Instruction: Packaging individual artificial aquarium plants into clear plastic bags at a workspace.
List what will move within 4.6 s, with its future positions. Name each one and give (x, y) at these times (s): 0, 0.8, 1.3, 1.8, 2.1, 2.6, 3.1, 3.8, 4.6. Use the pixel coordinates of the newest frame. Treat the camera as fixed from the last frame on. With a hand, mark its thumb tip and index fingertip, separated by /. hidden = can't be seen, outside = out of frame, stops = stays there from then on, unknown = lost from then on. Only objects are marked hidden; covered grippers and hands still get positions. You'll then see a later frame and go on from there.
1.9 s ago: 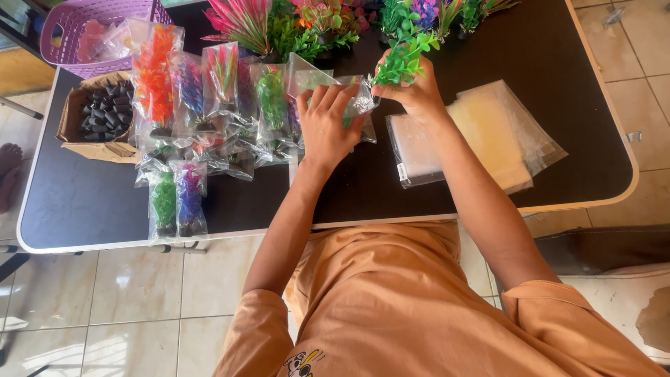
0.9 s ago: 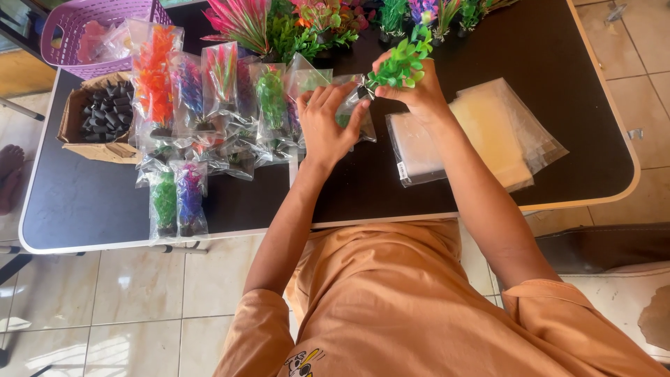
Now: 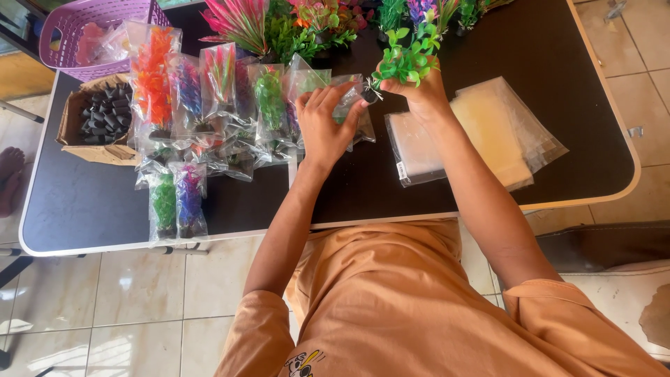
green artificial plant with pink flower: (401, 65) (400, 78) (395, 70) (394, 71) (394, 75) (389, 76) (389, 76) (393, 80) (387, 80)
right hand: (379, 83)/(384, 74) (372, 97)/(379, 82) (373, 93)/(383, 65) (376, 88)/(378, 48) (378, 78)/(382, 62) (369, 99)/(374, 48) (381, 85)/(380, 60) (386, 85)/(393, 70) (375, 87)/(384, 72)

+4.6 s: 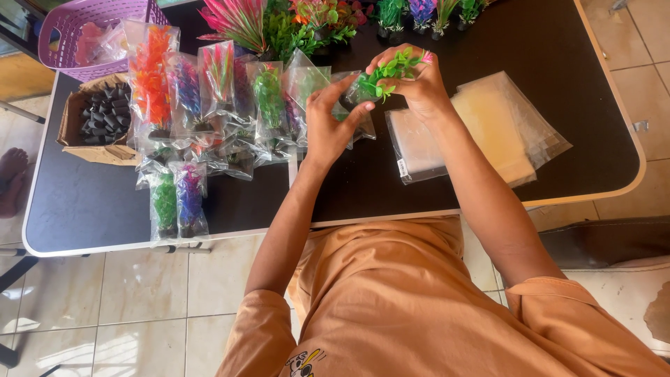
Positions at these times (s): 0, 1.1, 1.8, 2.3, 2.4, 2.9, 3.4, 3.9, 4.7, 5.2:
green artificial plant with pink flower: (386, 76) (394, 89) (392, 85) (380, 76) (381, 77) (380, 79) (377, 81) (373, 84) stops
clear plastic bag: (328, 86) (362, 119) (359, 108) (349, 102) (347, 100) (342, 93) stops
left hand: (374, 105)/(358, 76) (378, 113)/(382, 105) (377, 114)/(376, 99) (369, 103)/(367, 94) (371, 106)/(368, 90) (370, 104)/(361, 79) stops
right hand: (374, 84)/(383, 68) (390, 121)/(367, 68) (380, 103)/(381, 85) (381, 97)/(378, 45) (378, 90)/(379, 56) (371, 88)/(380, 63) (372, 91)/(371, 68) (368, 90)/(370, 72) (369, 83)/(374, 69) (364, 94)/(370, 82)

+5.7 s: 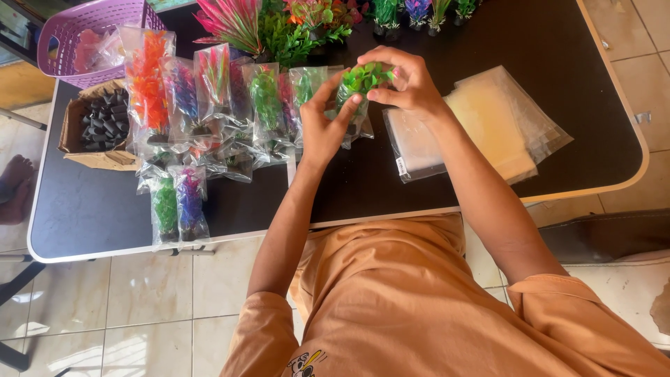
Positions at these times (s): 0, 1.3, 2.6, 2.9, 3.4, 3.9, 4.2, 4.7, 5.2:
green artificial plant with pink flower: (361, 81) (355, 94) (359, 85) (357, 84) (363, 93) (355, 89) (354, 82) (354, 83) (349, 88)
clear plastic bag: (343, 101) (357, 115) (356, 108) (356, 108) (366, 119) (365, 129) (367, 129) (373, 127) (363, 123)
left hand: (360, 96)/(349, 71) (364, 116)/(347, 60) (352, 106)/(356, 104) (355, 103)/(355, 104) (362, 107)/(357, 108) (343, 92)/(337, 95) (346, 94)/(341, 83) (352, 96)/(349, 95) (350, 97)/(346, 100)
right hand: (366, 94)/(359, 64) (359, 103)/(355, 76) (367, 91)/(364, 68) (365, 88)/(367, 67) (365, 103)/(358, 74) (365, 106)/(355, 66) (362, 98)/(360, 72) (364, 93)/(362, 73) (359, 91)/(365, 82)

